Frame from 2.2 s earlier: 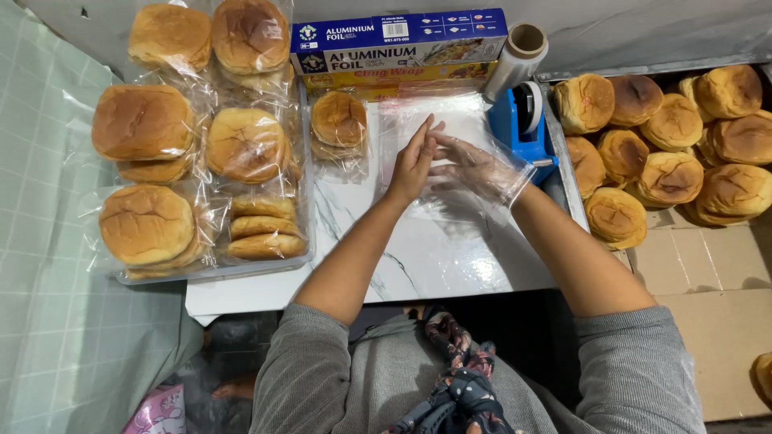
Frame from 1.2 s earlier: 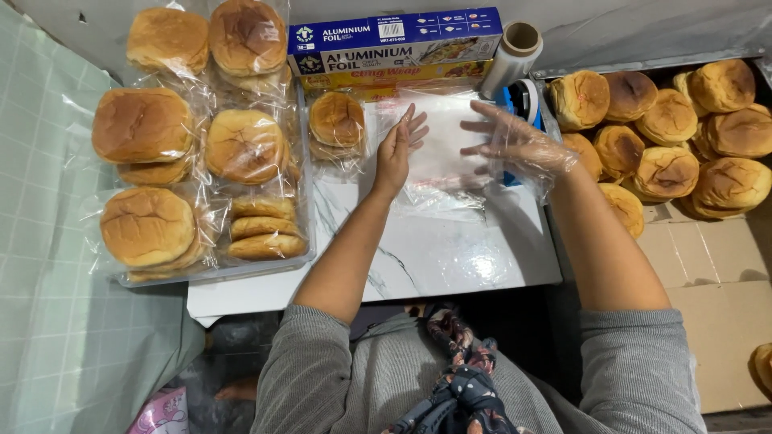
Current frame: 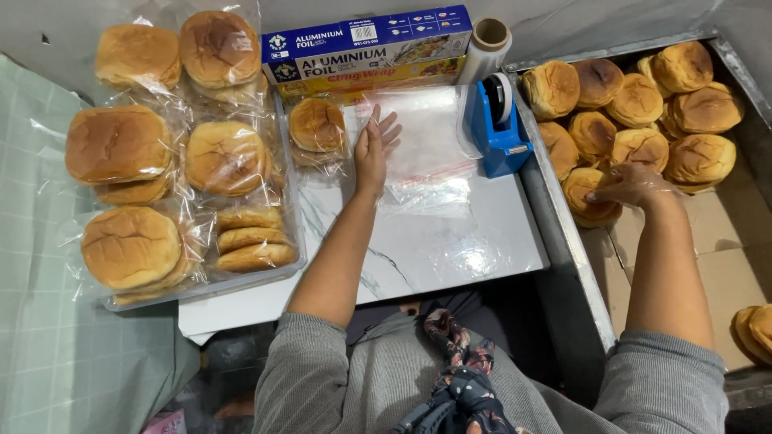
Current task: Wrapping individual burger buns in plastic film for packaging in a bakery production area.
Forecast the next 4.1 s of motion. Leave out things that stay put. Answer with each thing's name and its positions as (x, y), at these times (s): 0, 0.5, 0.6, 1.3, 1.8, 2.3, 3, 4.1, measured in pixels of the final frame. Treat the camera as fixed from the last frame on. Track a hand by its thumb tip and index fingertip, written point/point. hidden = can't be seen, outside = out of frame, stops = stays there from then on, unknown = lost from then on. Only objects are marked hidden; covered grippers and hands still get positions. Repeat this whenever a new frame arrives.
burger bun: (589, 193) (603, 189) (617, 159) (457, 124) (436, 127) (422, 139) (404, 123) (415, 127)
clear plastic bag: (420, 133) (419, 129) (419, 128) (426, 134) (429, 134) (427, 143) (422, 123) (427, 108)
left hand: (371, 124)/(376, 107) (367, 123)/(380, 108) (366, 123)/(377, 106) (382, 123)/(391, 108) (399, 124)/(405, 114) (417, 139)/(407, 123) (409, 134)/(390, 117) (414, 139)/(404, 123)
right hand: (588, 198)/(609, 176) (599, 187)/(628, 160) (617, 160)/(634, 136) (472, 118)/(470, 109) (453, 137)/(456, 120) (441, 154)/(445, 132) (510, 75)/(472, 105) (438, 131)/(440, 123)

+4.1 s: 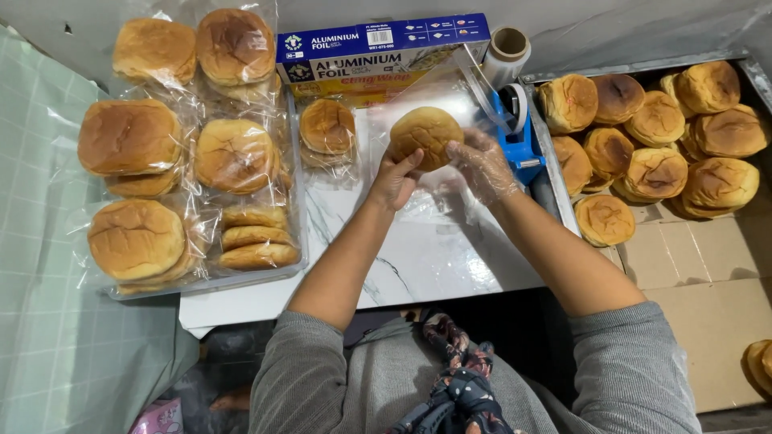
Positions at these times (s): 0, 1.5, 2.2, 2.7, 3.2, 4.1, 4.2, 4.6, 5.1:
burger bun: (425, 137) (437, 156) (432, 143) (430, 151) (434, 148) (436, 141) (436, 141) (436, 136) (431, 151)
clear plastic bag: (439, 118) (439, 147) (433, 143) (433, 147) (434, 151) (433, 146) (434, 146) (435, 137) (431, 154)
left hand: (424, 148)/(414, 132) (405, 127)/(417, 128) (398, 128)/(406, 136) (401, 135)/(396, 156) (403, 159)/(398, 157) (407, 150)/(400, 134) (409, 148)/(403, 134) (401, 136)/(396, 125) (431, 157)/(425, 139)
right hand: (448, 142)/(451, 134) (482, 123)/(475, 123) (474, 123)/(469, 130) (474, 133)/(479, 149) (471, 153)/(489, 163) (445, 165)/(434, 147) (445, 164)/(435, 147) (459, 143)/(454, 136) (446, 156)/(446, 151)

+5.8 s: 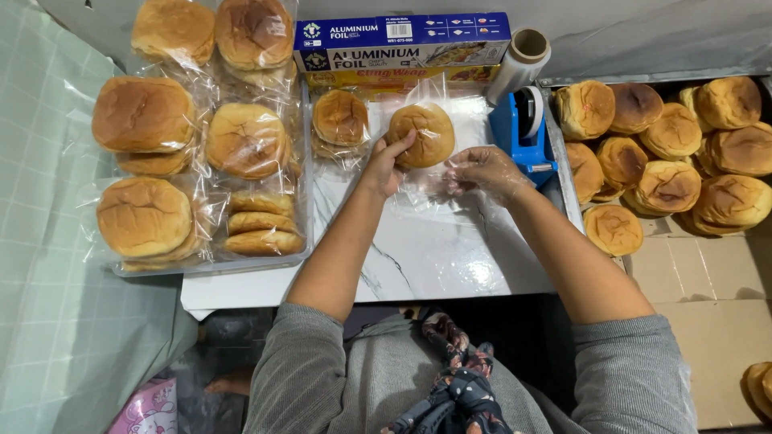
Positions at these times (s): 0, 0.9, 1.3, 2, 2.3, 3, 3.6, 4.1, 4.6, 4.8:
burger bun: (421, 135) (409, 123) (350, 111) (337, 107) stops
clear plastic bag: (423, 135) (408, 122) (352, 116) (337, 113) stops
clear plastic bag: hidden hidden hidden hidden hidden (431, 143) (439, 145) (442, 133) stops
left hand: (416, 129)/(411, 127) (417, 132)/(376, 98) (361, 110)/(305, 67) (349, 105)/(356, 102) (372, 117)/(351, 87) (414, 153)/(427, 139) (402, 152)/(405, 116) (401, 125)/(422, 122) (422, 141)/(426, 117) (433, 150)/(432, 129)
right hand: (450, 175)/(451, 166) (444, 180)/(460, 168) (446, 176)/(462, 167) (448, 174)/(459, 167) (449, 177)/(457, 168) (459, 186)/(455, 161) (463, 162)/(463, 157) (491, 125)/(479, 126) (506, 117)/(493, 131) (501, 117)/(488, 119)

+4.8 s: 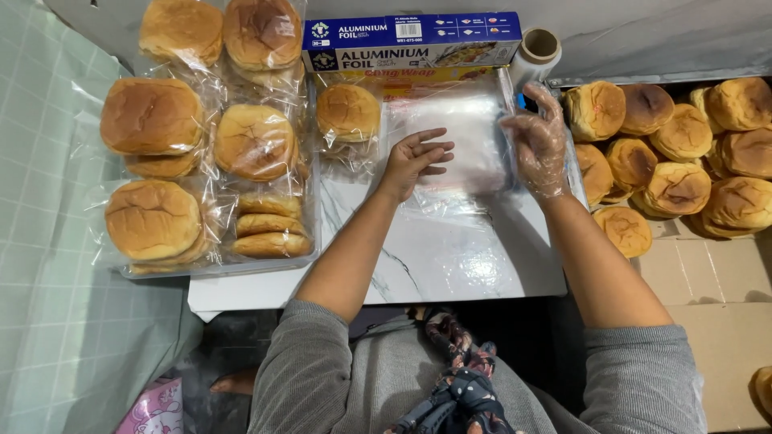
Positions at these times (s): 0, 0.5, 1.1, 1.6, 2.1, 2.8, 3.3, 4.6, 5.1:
clear plastic bag: (456, 135) (454, 140) (454, 144) (455, 149) (466, 165) (480, 146) (470, 177) (455, 150) (454, 149)
left hand: (444, 151)/(443, 130) (446, 150)/(441, 136) (443, 149)/(429, 151) (447, 151)/(437, 147) (469, 181)/(462, 157) (452, 150)/(447, 117) (444, 145)/(461, 154) (412, 129)/(427, 115) (411, 128)/(425, 114)
right hand: (515, 119)/(503, 121) (488, 140)/(502, 131) (495, 140)/(492, 143) (502, 159)/(472, 136) (477, 169)/(462, 120) (514, 141)/(507, 86) (462, 166)/(445, 135) (638, 221)/(651, 231) (606, 234)/(639, 229)

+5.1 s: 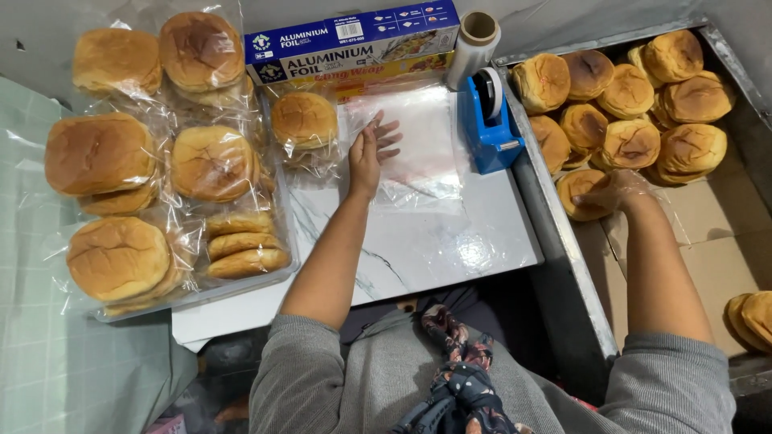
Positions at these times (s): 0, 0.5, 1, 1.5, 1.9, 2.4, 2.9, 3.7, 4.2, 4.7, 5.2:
burger bun: (585, 194) (614, 173) (463, 125) (435, 111) (415, 115) (418, 114) (414, 131) (415, 129) (414, 107) (406, 110) (430, 98)
clear plastic bag: (413, 142) (409, 143) (404, 132) (412, 130) (411, 127) (407, 123) (414, 137) (416, 135) (406, 105) (406, 115) (418, 103)
left hand: (367, 128)/(379, 112) (363, 130)/(378, 114) (356, 129)/(376, 118) (366, 127)/(381, 116) (401, 143)/(379, 113) (402, 145)/(376, 110) (406, 154)/(395, 125) (406, 156)/(388, 116) (412, 153)/(390, 118) (416, 171)/(396, 139) (415, 154)/(381, 107)
right hand: (572, 200)/(601, 190) (612, 167)/(642, 134) (485, 122)/(487, 100) (454, 115)/(459, 98) (429, 124)/(434, 111) (425, 134)/(426, 111) (429, 150)/(426, 126) (428, 151)/(420, 116) (424, 128)/(430, 105) (415, 128)/(422, 107) (430, 115)/(433, 90)

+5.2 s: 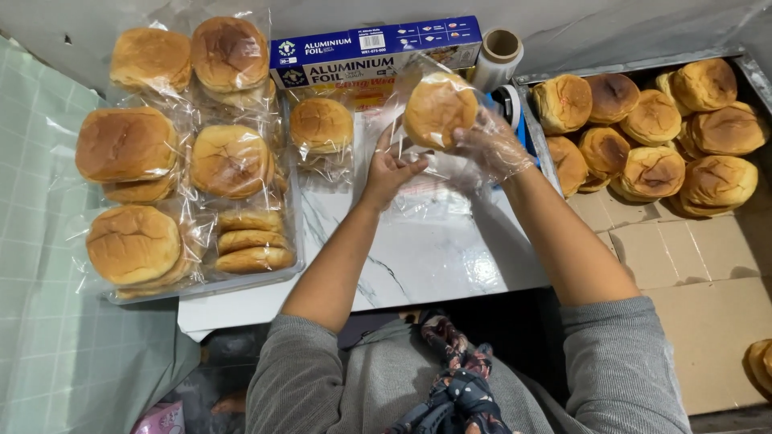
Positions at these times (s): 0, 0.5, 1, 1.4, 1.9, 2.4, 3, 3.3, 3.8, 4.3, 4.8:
burger bun: (440, 111) (425, 122) (429, 144) (422, 154) (406, 135) (410, 138) (419, 143) (425, 165) (418, 163) (435, 147) (423, 139)
clear plastic bag: (434, 115) (430, 127) (434, 149) (434, 155) (424, 133) (429, 125) (433, 126) (427, 153) (423, 152) (436, 139) (426, 138)
left hand: (428, 164)/(399, 116) (432, 182)/(402, 131) (421, 167)/(416, 142) (418, 167)/(413, 146) (399, 154)/(393, 134) (386, 139)/(402, 127) (374, 140)/(397, 122) (397, 139)/(407, 129) (382, 135)/(396, 128) (393, 134)/(402, 129) (393, 134)/(399, 136)
right hand: (445, 127)/(450, 103) (440, 136)/(442, 112) (449, 154)/(447, 130) (448, 164)/(443, 147) (503, 90)/(472, 113) (495, 101)/(492, 86) (452, 131)/(457, 107) (447, 145)/(450, 115) (454, 129)/(452, 125) (484, 112)/(479, 107) (460, 121)/(465, 121)

